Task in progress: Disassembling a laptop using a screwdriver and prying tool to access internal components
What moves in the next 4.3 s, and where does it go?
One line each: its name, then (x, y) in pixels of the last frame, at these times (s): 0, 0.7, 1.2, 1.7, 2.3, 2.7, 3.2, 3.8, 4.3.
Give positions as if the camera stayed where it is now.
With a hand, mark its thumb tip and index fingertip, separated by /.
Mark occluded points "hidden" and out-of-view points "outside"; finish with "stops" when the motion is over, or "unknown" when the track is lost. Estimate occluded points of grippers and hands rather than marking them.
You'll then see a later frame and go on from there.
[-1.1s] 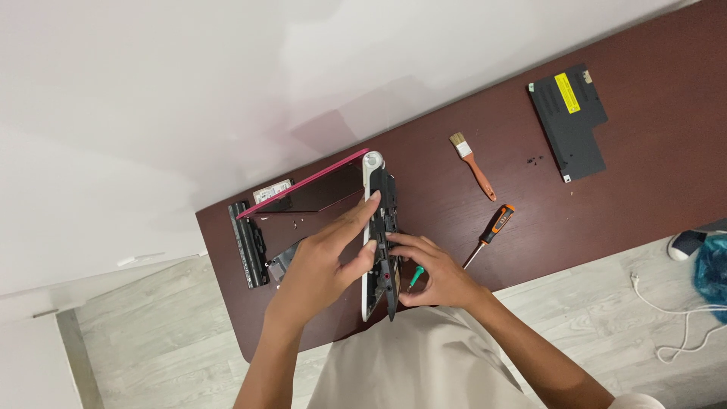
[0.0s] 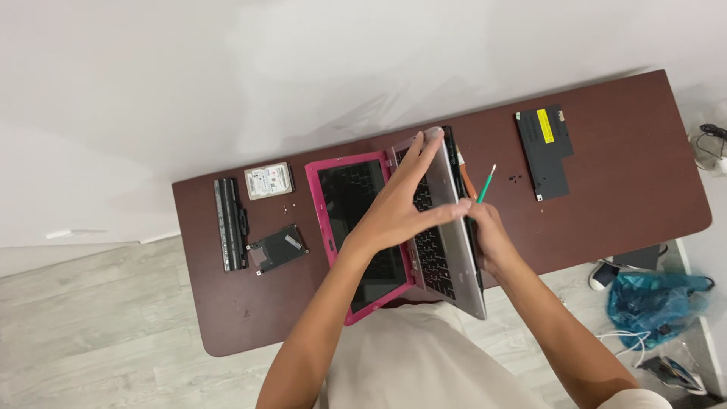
pink and silver laptop: (418, 227) (442, 204) (435, 199) (422, 199) stops
green prying tool: (485, 187) (517, 177) (504, 182) (504, 192) (502, 189) (499, 187) (504, 189) stops
left hand: (467, 216)/(438, 131) (404, 249)/(371, 191) (376, 239)/(373, 207) (350, 240)/(348, 216) (399, 293)/(403, 259) (400, 277)/(402, 239) (407, 221)/(406, 188) (397, 256)/(403, 219) (397, 259)/(405, 226)
right hand: (464, 201)/(456, 208) (511, 177)/(495, 186) (491, 181)/(470, 192) (498, 194)/(478, 200) (495, 200)/(478, 207) (488, 185)/(468, 192) (494, 189)/(474, 195) stops

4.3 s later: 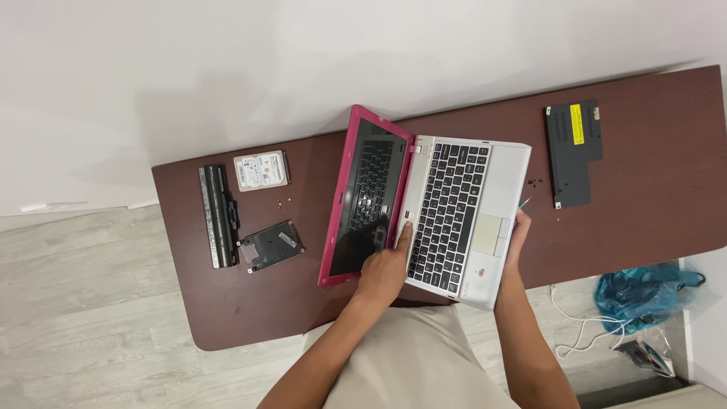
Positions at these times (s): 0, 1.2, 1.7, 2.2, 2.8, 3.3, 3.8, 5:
pink and silver laptop: (427, 209) (428, 216) (419, 211) (422, 213) (417, 215) (419, 219) (428, 228) (430, 217)
green prying tool: (524, 204) (501, 186) (460, 175) (462, 172) (462, 171) (471, 295) (450, 298) (449, 294)
left hand: (397, 264)/(408, 228) (444, 270)/(432, 221) (468, 247)/(454, 181) (430, 246)/(429, 216) (420, 255)/(441, 225) (442, 271)/(442, 220) (446, 294)/(440, 226) (440, 293)/(446, 221)
right hand: (515, 201)/(491, 203) (466, 187)/(462, 205) (433, 179)/(431, 182) (437, 197)/(438, 153) (429, 196)/(434, 150) (437, 303)/(450, 263) (433, 306)/(443, 269) (457, 297)/(456, 255)

